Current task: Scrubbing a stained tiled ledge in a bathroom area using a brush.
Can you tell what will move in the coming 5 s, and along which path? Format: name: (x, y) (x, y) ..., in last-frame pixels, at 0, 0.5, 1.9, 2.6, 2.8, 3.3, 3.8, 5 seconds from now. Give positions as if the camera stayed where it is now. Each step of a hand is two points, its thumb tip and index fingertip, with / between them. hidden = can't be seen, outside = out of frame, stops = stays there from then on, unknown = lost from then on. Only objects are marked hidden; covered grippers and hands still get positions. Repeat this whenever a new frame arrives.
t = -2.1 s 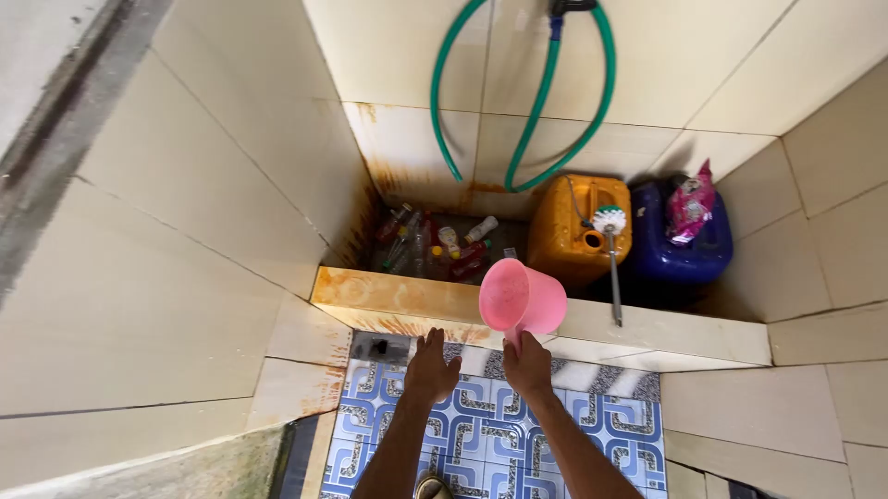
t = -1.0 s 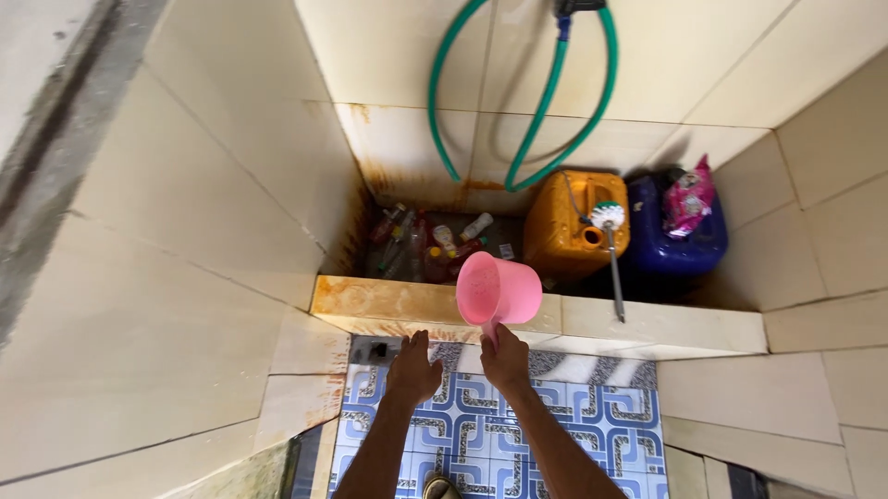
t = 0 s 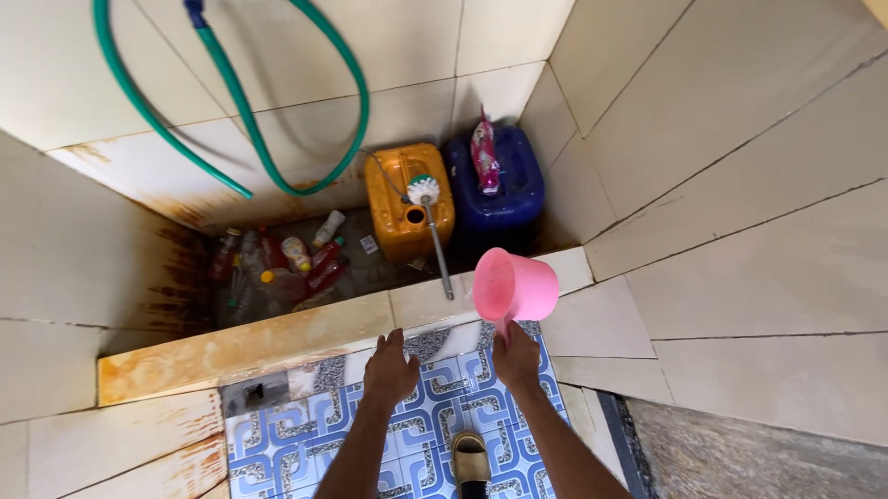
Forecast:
pink plastic water dipper: (515, 288) (566, 283) (571, 276) stops
toilet brush with grey handle: (433, 229) (433, 229) (440, 272) (479, 329) (449, 337) (381, 353) (379, 350) (469, 327)
left hand: (414, 358)/(400, 332) (431, 338)/(422, 328) (444, 354)/(454, 360) (460, 401)/(459, 392) (433, 395)/(428, 383) (366, 388)/(363, 373) (388, 380)/(390, 365) (474, 363)/(473, 346)
right hand: (495, 335)/(503, 340) (548, 324)/(540, 327) (465, 303)/(464, 305) (483, 378)/(483, 359) (454, 380)/(452, 362) (400, 404)/(396, 381) (395, 403)/(392, 383) (480, 379)/(475, 372)

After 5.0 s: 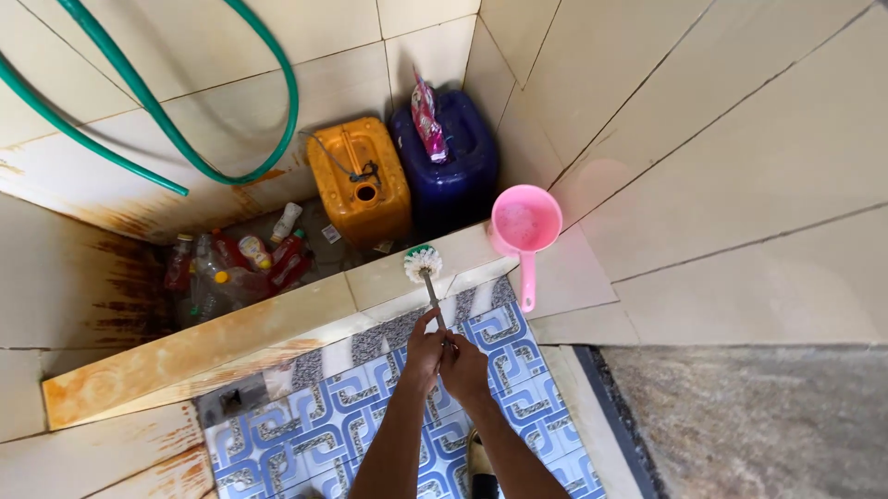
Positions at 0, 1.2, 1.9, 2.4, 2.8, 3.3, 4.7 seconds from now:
toilet brush with grey handle: (431, 292) (434, 305) (433, 304) (360, 320) (271, 351) (326, 332) (423, 263)
left hand: (441, 328)/(439, 311) (431, 342)/(429, 324) (433, 336)/(428, 318) (365, 349)/(357, 333) (290, 381)/(276, 363) (350, 361)/(336, 347) (433, 294)/(428, 278)
right hand: (448, 341)/(442, 335) (431, 361)/(425, 354) (436, 353)/(429, 350) (362, 372)/(356, 367) (293, 402)/(287, 397) (358, 381)/(351, 377) (442, 315)/(436, 301)

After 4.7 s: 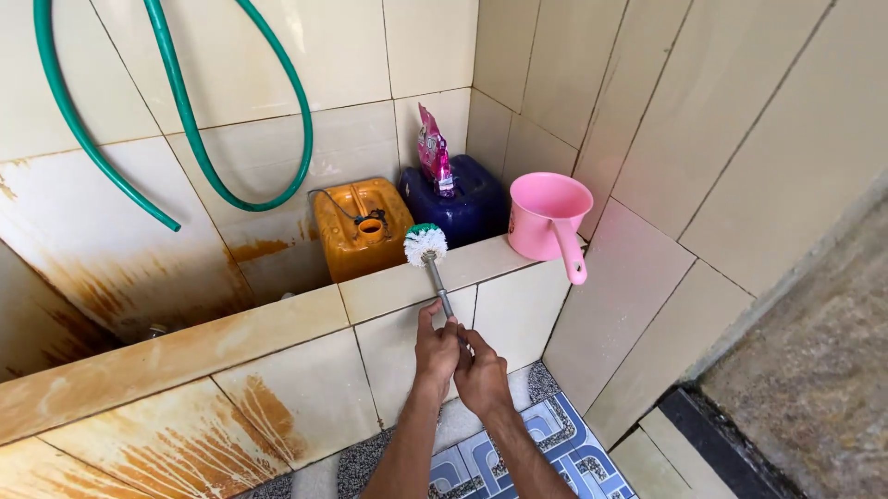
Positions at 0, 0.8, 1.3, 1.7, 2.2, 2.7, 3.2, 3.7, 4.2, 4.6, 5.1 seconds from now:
toilet brush with grey handle: (437, 280) (246, 331) (206, 370) (306, 330) (333, 320) (235, 349) (129, 379) (2, 424) (42, 405) (130, 378) (237, 348)
left hand: (451, 319)/(443, 303) (269, 363)/(264, 354) (244, 397)/(237, 390) (336, 359)/(330, 352) (357, 352)/(353, 347) (269, 372)/(263, 367) (172, 399)/(168, 395) (60, 442)/(54, 441) (98, 424)/(95, 421) (178, 395)/(175, 392) (269, 370)/(265, 369)
right hand: (463, 346)/(454, 332) (294, 398)/(276, 386) (266, 429)/(250, 422) (359, 390)/(342, 378) (376, 392)/(362, 370) (276, 414)/(264, 409) (175, 438)/(167, 438) (52, 488)/(49, 481) (109, 460)/(98, 455) (190, 431)/(177, 423) (291, 406)/(280, 396)

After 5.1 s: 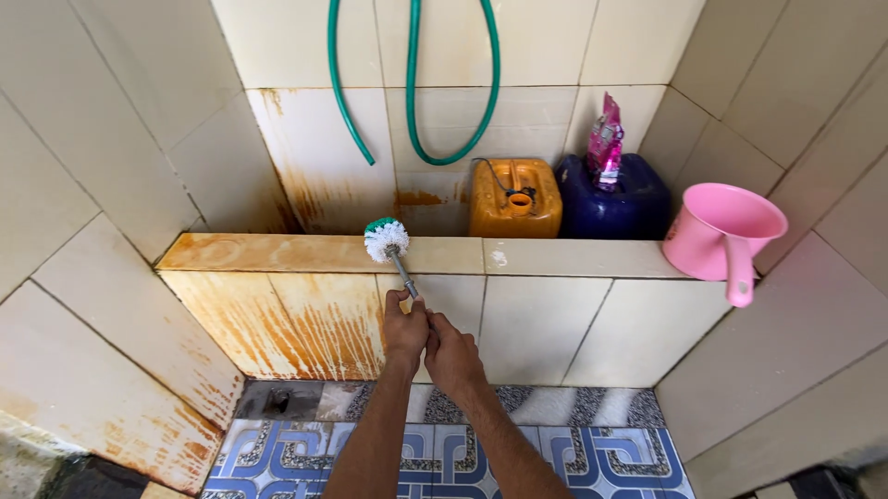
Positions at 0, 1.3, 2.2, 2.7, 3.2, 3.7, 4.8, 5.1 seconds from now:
toilet brush with grey handle: (401, 270) (358, 268) (238, 258) (232, 250) (262, 253) (360, 261) (574, 276) (619, 274)
left hand: (417, 298)/(413, 297) (376, 294)/(373, 291) (262, 283)/(259, 283) (261, 273)/(254, 276) (290, 276)/(284, 278) (381, 284)/(375, 284) (581, 307)/(570, 299) (631, 313)/(614, 298)
right hand: (432, 333)/(424, 322) (386, 329)/(376, 322) (268, 319)/(263, 306) (261, 312)/(258, 300) (295, 310)/(290, 303) (392, 325)/(386, 317) (596, 353)/(584, 336) (634, 353)/(624, 331)

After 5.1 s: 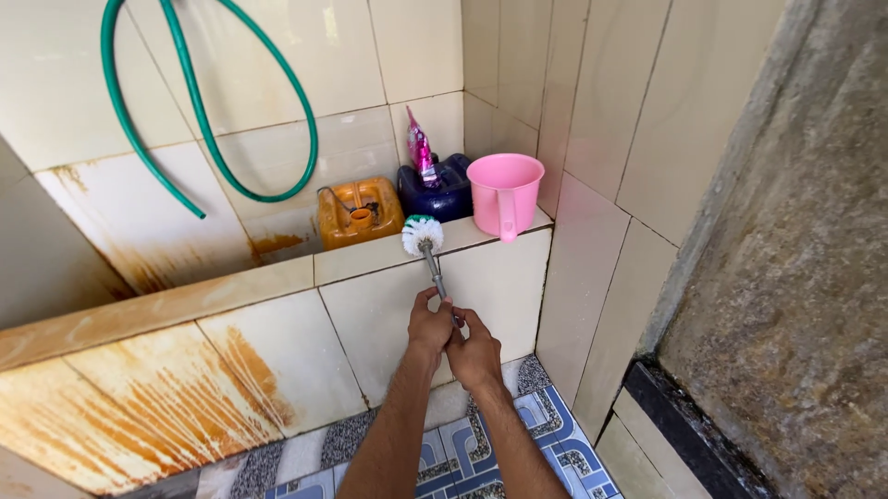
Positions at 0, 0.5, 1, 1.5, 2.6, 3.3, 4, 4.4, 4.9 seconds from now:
toilet brush with grey handle: (433, 266) (389, 270) (325, 283) (211, 310) (359, 268) (446, 253) (371, 267) (338, 273) (288, 287)
left hand: (452, 297)/(442, 290) (401, 307)/(394, 291) (338, 317)/(329, 302) (238, 341)/(228, 327) (382, 295)/(381, 290) (468, 288)/(462, 275) (394, 295)/(391, 287) (363, 296)/(361, 290) (314, 310)/(314, 306)
right hand: (457, 328)/(449, 313) (411, 324)/(405, 314) (338, 338)/(333, 334) (237, 367)/(231, 360) (383, 322)/(376, 314) (463, 313)/(457, 303) (391, 326)/(383, 318) (356, 334)/(350, 323) (312, 346)/(304, 336)

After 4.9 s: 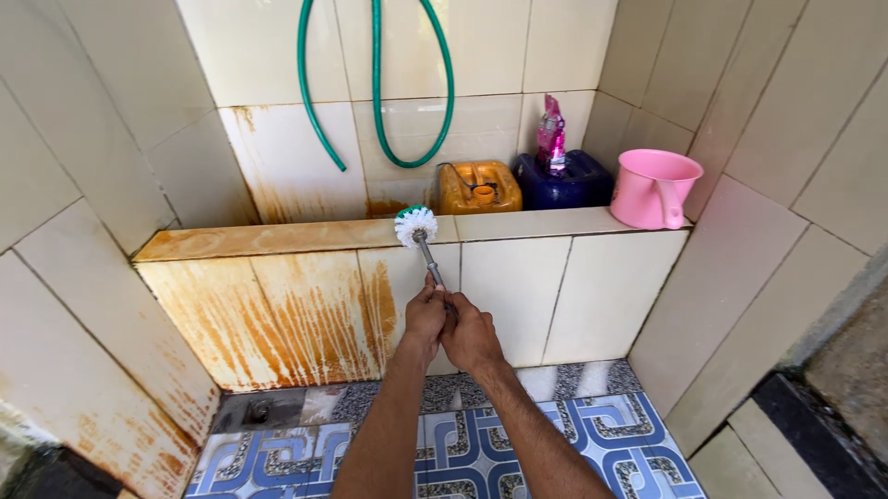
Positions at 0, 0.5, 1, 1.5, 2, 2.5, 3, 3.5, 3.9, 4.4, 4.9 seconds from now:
toilet brush with grey handle: (427, 256) (346, 264) (396, 257) (488, 248) (573, 244) (584, 246) (524, 247) (477, 249) (452, 248) (354, 257) (349, 256)
left hand: (444, 283)/(439, 280) (365, 286)/(362, 286) (413, 283)/(408, 283) (508, 276)/(499, 274) (587, 277)/(575, 275) (595, 279)/(583, 268) (540, 277)/(530, 269) (487, 281)/(481, 271) (467, 280)/(460, 270) (373, 286)/(368, 281) (373, 279)/(370, 277)
right hand: (451, 314)/(441, 304) (369, 321)/(362, 311) (418, 314)/(411, 304) (511, 310)/(501, 294) (594, 312)/(586, 293) (599, 305)/(588, 294) (543, 305)/(533, 295) (495, 304)/(485, 294) (470, 309)/(462, 295) (376, 316)/(367, 306) (374, 314)/(366, 303)

